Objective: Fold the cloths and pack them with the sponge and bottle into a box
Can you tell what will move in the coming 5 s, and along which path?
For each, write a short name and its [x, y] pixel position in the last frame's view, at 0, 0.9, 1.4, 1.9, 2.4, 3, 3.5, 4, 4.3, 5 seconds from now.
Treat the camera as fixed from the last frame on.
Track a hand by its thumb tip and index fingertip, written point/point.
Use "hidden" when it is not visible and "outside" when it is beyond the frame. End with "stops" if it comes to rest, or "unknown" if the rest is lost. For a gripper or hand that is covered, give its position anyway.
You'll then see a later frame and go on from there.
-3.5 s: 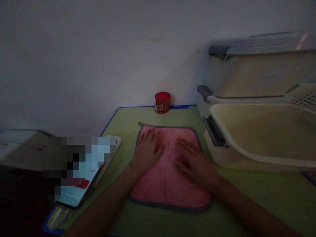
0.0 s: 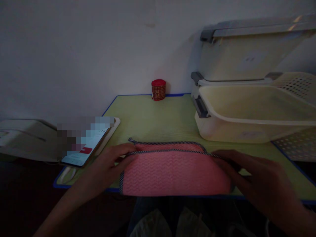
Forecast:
pink cloth with checkered trim: [175, 169] [171, 166] stops
left hand: [134, 156]/[139, 154] [141, 144]/[141, 145] [140, 144]/[141, 145] [140, 142]/[142, 144] [138, 142]/[138, 143] [138, 143]/[136, 144] [137, 143]/[136, 146] [136, 144]/[136, 145] [136, 144]/[137, 146] [139, 145]/[141, 143]
right hand: [214, 154]/[205, 155] [195, 145]/[194, 148] [194, 143]/[194, 143] [198, 143]/[195, 146] [197, 144]/[195, 145] [194, 145]/[195, 145] [195, 144]/[194, 146] [195, 143]/[192, 145] [196, 144]/[194, 148] [208, 153]/[195, 147]

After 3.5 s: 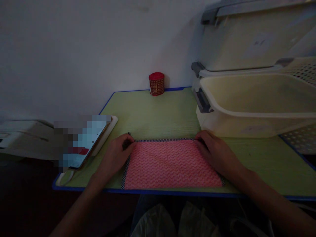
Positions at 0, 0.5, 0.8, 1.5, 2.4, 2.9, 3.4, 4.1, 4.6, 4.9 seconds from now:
left hand: [136, 142]/[134, 145] [134, 142]/[134, 143] [134, 142]/[136, 144] [137, 144]/[140, 141] [201, 174]/[196, 149] [203, 175]/[197, 146] [209, 174]/[199, 145] [213, 174]/[201, 144] [217, 179]/[203, 147] [216, 175]/[204, 146]
right hand: [197, 140]/[195, 143] [196, 140]/[193, 142] [198, 141]/[195, 144] [211, 150]/[196, 144] [206, 148]/[203, 143] [206, 147]/[206, 146] [209, 148]/[205, 147] [209, 145]/[203, 147] [210, 147]/[209, 149] [211, 146]/[211, 149]

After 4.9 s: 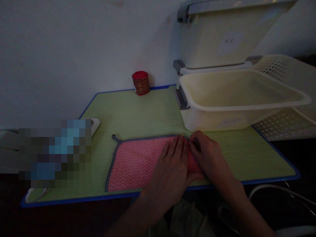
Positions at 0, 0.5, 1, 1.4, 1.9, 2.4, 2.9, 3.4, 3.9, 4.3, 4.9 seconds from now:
left hand: [197, 168]/[186, 142] [203, 172]/[187, 141] [197, 169]/[188, 141] [199, 171]/[186, 141] [166, 169]/[157, 142] [141, 169]/[136, 143] [136, 170]/[131, 145] [135, 170]/[130, 145] [155, 168]/[149, 141] [208, 168]/[185, 138] [178, 177]/[163, 146]
right hand: [192, 141]/[192, 144] [193, 141]/[192, 143] [199, 163]/[181, 145] [203, 162]/[182, 141] [201, 161]/[183, 144] [199, 160]/[182, 144] [200, 159]/[181, 141] [174, 165]/[176, 140] [171, 170]/[177, 140] [186, 164]/[176, 141] [171, 170]/[175, 139]

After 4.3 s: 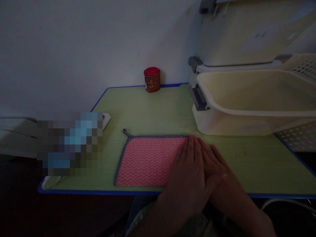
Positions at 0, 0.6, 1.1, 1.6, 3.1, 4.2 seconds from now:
pink cloth with checkered trim: [164, 161] [161, 160] [162, 160] [163, 160] [164, 155] [168, 157]
left hand: [224, 176]/[199, 141] [189, 181]/[174, 147] [167, 181]/[158, 146] [153, 178]/[146, 147] [151, 168]/[147, 140] [155, 169]/[155, 134]
right hand: [199, 168]/[191, 144] [183, 173]/[187, 141] [182, 172]/[187, 141] [180, 171]/[186, 141] [180, 170]/[179, 145] [219, 189]/[199, 185]

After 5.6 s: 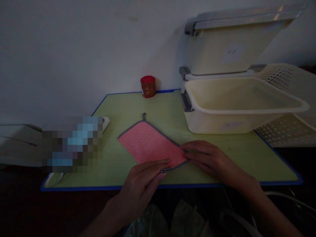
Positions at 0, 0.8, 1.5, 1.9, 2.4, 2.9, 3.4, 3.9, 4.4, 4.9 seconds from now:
pink cloth with checkered trim: [153, 147] [164, 170] [165, 163] [166, 162] stops
left hand: [163, 171]/[172, 163] [157, 206]/[171, 196] [151, 154]/[152, 154] [149, 143]/[149, 148] [149, 140]/[148, 143] [148, 142]/[150, 145] [150, 142]/[151, 143] [151, 143]/[147, 142] stops
right hand: [191, 157]/[183, 157] [203, 197]/[192, 202] [170, 142]/[173, 148] [171, 141]/[170, 146] [171, 139]/[169, 143] [173, 139]/[171, 143] [176, 140]/[172, 144] [175, 139]/[172, 141] stops

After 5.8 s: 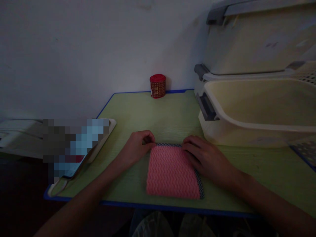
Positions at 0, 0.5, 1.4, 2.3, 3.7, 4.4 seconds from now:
pink cloth with checkered trim: [173, 170] [169, 167] [171, 167] [171, 166] [169, 167] [165, 162]
left hand: [155, 144]/[154, 145] [153, 138]/[153, 142] [181, 178]/[181, 149] [184, 185]/[179, 149] [184, 204]/[180, 150] [181, 161]/[179, 142]
right hand: [186, 152]/[181, 152] [185, 152]/[181, 151] [184, 152]/[181, 151] [182, 181]/[183, 182] [189, 204]/[181, 181] [188, 186]/[190, 185]

